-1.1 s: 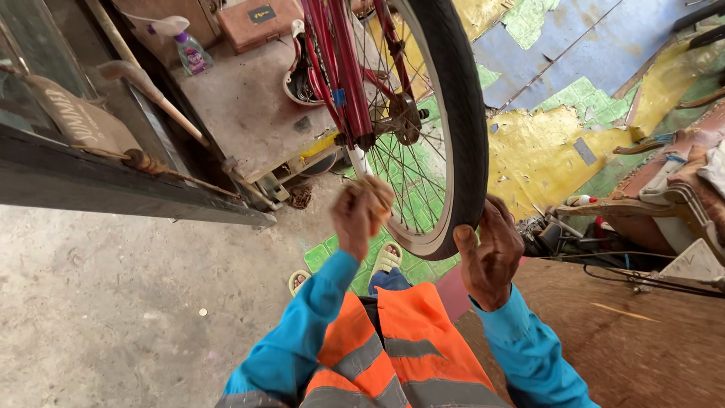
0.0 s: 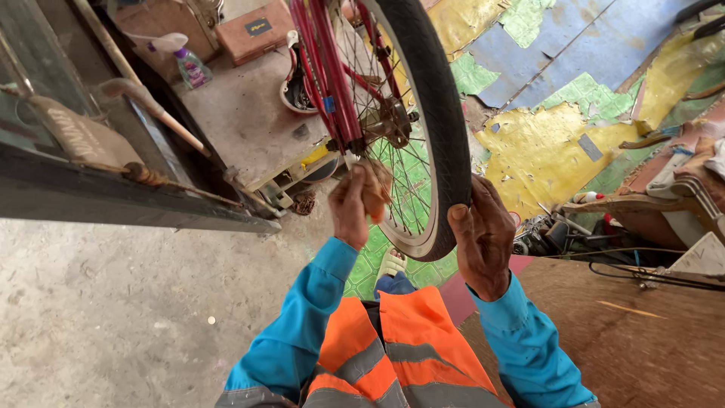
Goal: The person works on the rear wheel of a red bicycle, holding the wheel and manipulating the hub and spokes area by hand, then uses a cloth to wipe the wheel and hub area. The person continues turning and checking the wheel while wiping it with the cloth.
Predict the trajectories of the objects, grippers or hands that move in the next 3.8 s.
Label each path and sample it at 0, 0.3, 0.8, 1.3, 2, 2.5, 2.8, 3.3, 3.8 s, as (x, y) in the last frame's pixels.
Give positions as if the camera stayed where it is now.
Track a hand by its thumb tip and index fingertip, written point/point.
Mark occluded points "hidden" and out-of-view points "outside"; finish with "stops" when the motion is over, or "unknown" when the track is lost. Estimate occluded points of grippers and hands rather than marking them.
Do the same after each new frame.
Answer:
small orange cloth: (376, 188) (389, 210) (385, 201) (363, 201) (373, 208) (361, 177) (368, 173) (366, 174) (380, 204)
left hand: (358, 163)/(368, 160) (383, 192)/(391, 182) (392, 195)/(382, 194) (348, 173)/(344, 174) (381, 184)/(373, 182) (349, 140)/(351, 135) (363, 146)/(368, 154) (365, 156)/(362, 160) (382, 187)/(375, 188)
right hand: (456, 204)/(450, 176) (455, 200)/(449, 176) (454, 198)/(449, 174) (451, 194)/(447, 168) (446, 156)/(443, 125) (456, 160)/(469, 114) (442, 186)/(456, 144) (442, 142)/(450, 100) (443, 124)/(446, 86)

